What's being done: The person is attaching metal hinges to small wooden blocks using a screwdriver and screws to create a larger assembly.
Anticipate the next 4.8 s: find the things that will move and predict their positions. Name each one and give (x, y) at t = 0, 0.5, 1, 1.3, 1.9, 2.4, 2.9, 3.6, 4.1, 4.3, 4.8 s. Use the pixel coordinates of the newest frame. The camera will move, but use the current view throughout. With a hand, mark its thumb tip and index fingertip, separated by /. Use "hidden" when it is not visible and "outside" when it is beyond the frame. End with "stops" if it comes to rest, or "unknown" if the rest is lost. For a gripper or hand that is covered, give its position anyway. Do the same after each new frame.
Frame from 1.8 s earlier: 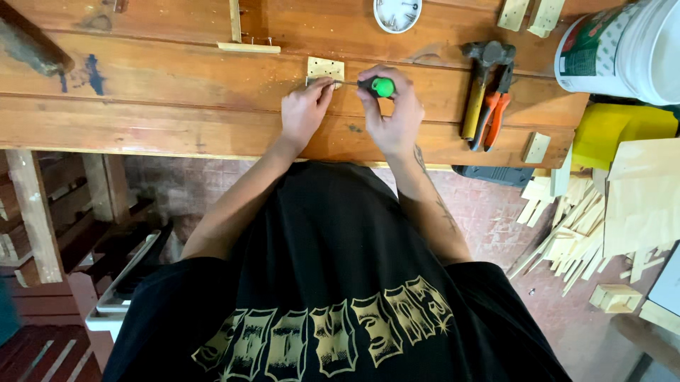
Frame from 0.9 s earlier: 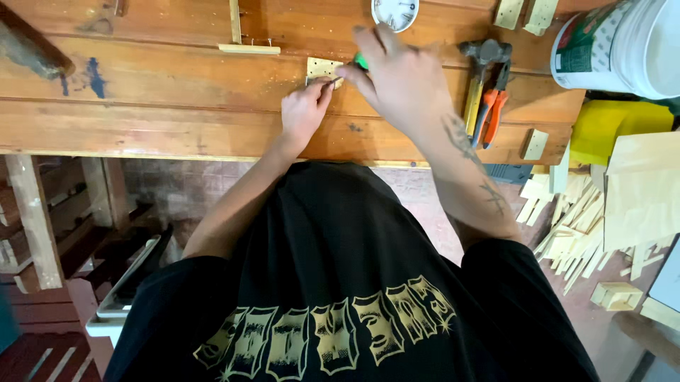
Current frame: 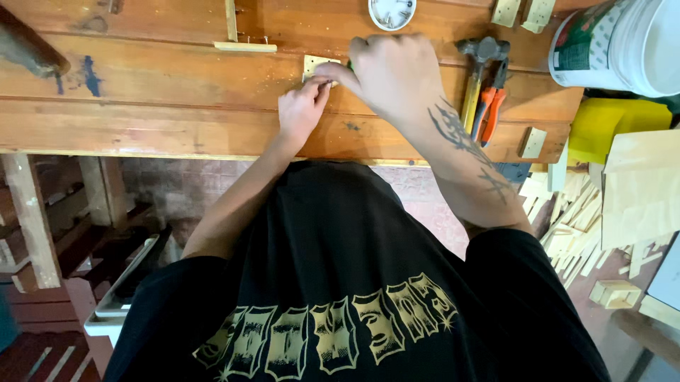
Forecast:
green and black screwdriver: (348, 66) (344, 71) (339, 77) (338, 77) (341, 78) (346, 74) (338, 78) hidden hidden hidden (344, 69)
right hand: (321, 75)/(368, 66) (373, 86)/(358, 86) (369, 68)/(352, 67) (342, 70)/(354, 44) (369, 76)/(364, 72) (364, 72)/(364, 71) (381, 66)/(371, 73) (368, 69)/(364, 78) (373, 78)/(368, 86) (345, 64)/(354, 66) (364, 59)/(371, 56)

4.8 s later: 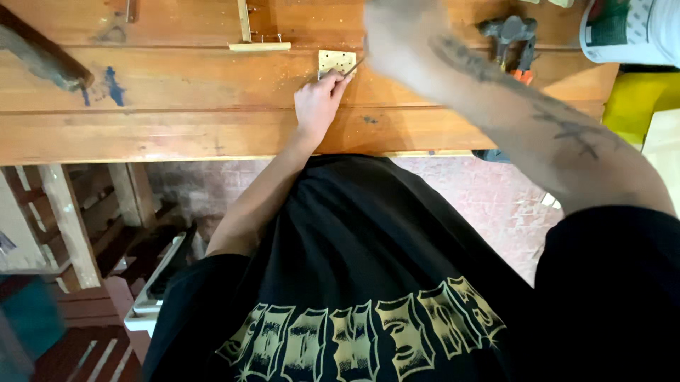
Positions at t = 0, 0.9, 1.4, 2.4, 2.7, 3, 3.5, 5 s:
green and black screwdriver: (361, 60) (400, 83) (400, 83) (400, 83) (400, 83) (400, 83) (400, 83) (376, 52)
short drilled wooden block: (337, 65) (350, 74) (350, 74) (350, 76) (348, 77) (349, 78) (348, 79) (351, 73)
metal angle hinge: (329, 70) (339, 62) (340, 64) (341, 64) (339, 65) (340, 64) stops
left hand: (347, 79)/(341, 83) (347, 91)/(334, 71) (350, 104)/(335, 38) (356, 99)/(337, 48) (357, 102)/(335, 47) (330, 69)/(329, 60) (339, 62)/(339, 56) (343, 60)/(341, 58)
right hand: (381, 49)/(389, 45) (432, 24)/(433, 27) outside (346, 62)/(345, 60) (343, 61)/(340, 65) (347, 63)/(342, 67) (344, 59)/(346, 67) (366, 51)/(381, 37)

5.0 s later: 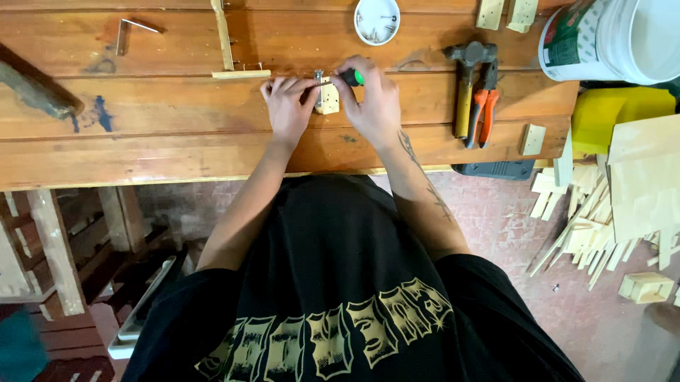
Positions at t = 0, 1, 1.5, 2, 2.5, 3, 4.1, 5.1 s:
green and black screwdriver: (344, 79) (345, 61) (341, 54) (327, 65) (339, 70) (337, 74) hidden (334, 85)
right hand: (336, 78)/(348, 66) (337, 57)/(362, 43) (345, 49)/(354, 34) (318, 64)/(338, 43) (325, 67)/(353, 57) (324, 73)/(357, 68) (349, 90)/(336, 86) (361, 85)/(360, 82)

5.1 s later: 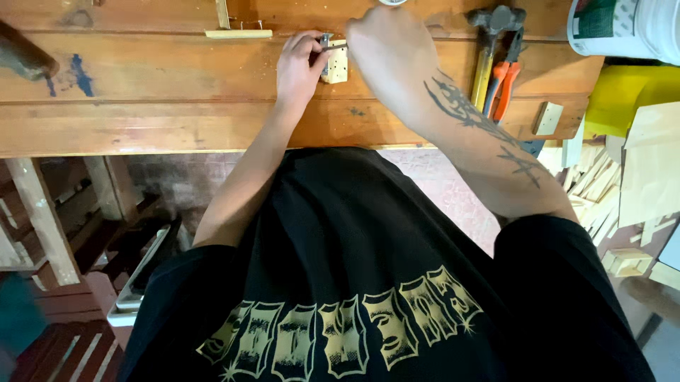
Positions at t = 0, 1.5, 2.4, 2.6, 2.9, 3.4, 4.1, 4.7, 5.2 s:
green and black screwdriver: (344, 47) (338, 47) (330, 43) (332, 45) (336, 48) (338, 49) (339, 51) (335, 49) hidden
right hand: (375, 47)/(374, 44) (391, 54)/(370, 64) (365, 45)/(359, 60) (370, 44)/(364, 59) (383, 57)/(374, 74) (357, 48)/(350, 56) (388, 63)/(373, 69) (356, 61)/(353, 68) unknown

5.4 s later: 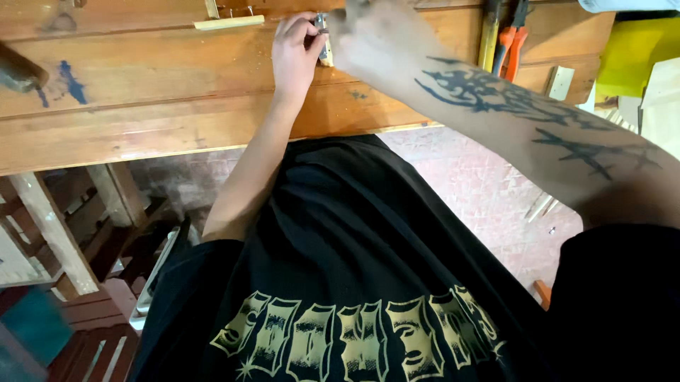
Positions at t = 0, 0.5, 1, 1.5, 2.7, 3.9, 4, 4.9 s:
green and black screwdriver: hidden hidden (439, 35) (424, 7) stops
short drilled wooden block: (329, 51) (331, 43) (330, 47) (318, 62) (305, 62) (318, 7) stops
metal angle hinge: (321, 28) (321, 23) (321, 22) (317, 48) (330, 42) (339, 29) (339, 31) (339, 36)
long drilled wooden block: hidden hidden hidden outside (335, 52) (331, 41) stops
left hand: (323, 36)/(313, 41) (324, 29)/(312, 37) (324, 32)/(317, 35) (320, 52)/(316, 47) (308, 84)/(306, 44) (314, 42)/(302, 37) (321, 47)/(316, 42) (327, 53)/(331, 30)
right hand: (371, 29)/(362, 50) (375, 36)/(367, 42) (429, 52)/(439, 57) outside (351, 56)/(351, 37) (349, 50)/(345, 39) stops

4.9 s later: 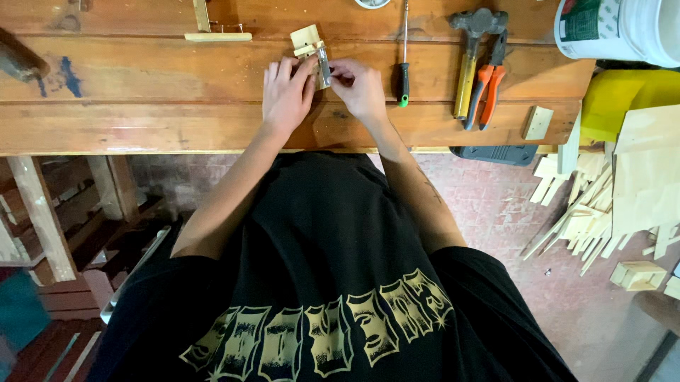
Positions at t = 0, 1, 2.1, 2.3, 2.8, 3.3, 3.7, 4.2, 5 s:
green and black screwdriver: (405, 51) (405, 51) (405, 51) (405, 51) (405, 51) (405, 51) (405, 51) (405, 51) (427, 58)
metal angle hinge: (323, 65) (325, 65) (319, 55) (320, 54) (320, 51) (320, 52) (319, 48) (319, 50) (319, 54)
long drilled wooden block: (313, 67) (313, 66) (307, 55) stops
left hand: (310, 79)/(315, 59) (319, 90)/(322, 75) (319, 79)/(318, 61) (318, 83)/(320, 58) (320, 80)/(321, 57) (319, 83)/(320, 58) (318, 77)/(322, 59) (326, 72)/(323, 69) (327, 72)/(325, 71)
right hand: (332, 80)/(327, 66) (349, 44)/(349, 40) (334, 65)/(329, 61) (333, 69)/(329, 67) (330, 69)/(326, 67) (330, 68)/(327, 66) (329, 70)/(324, 67) (329, 71)/(331, 71) (429, 64)/(445, 51)

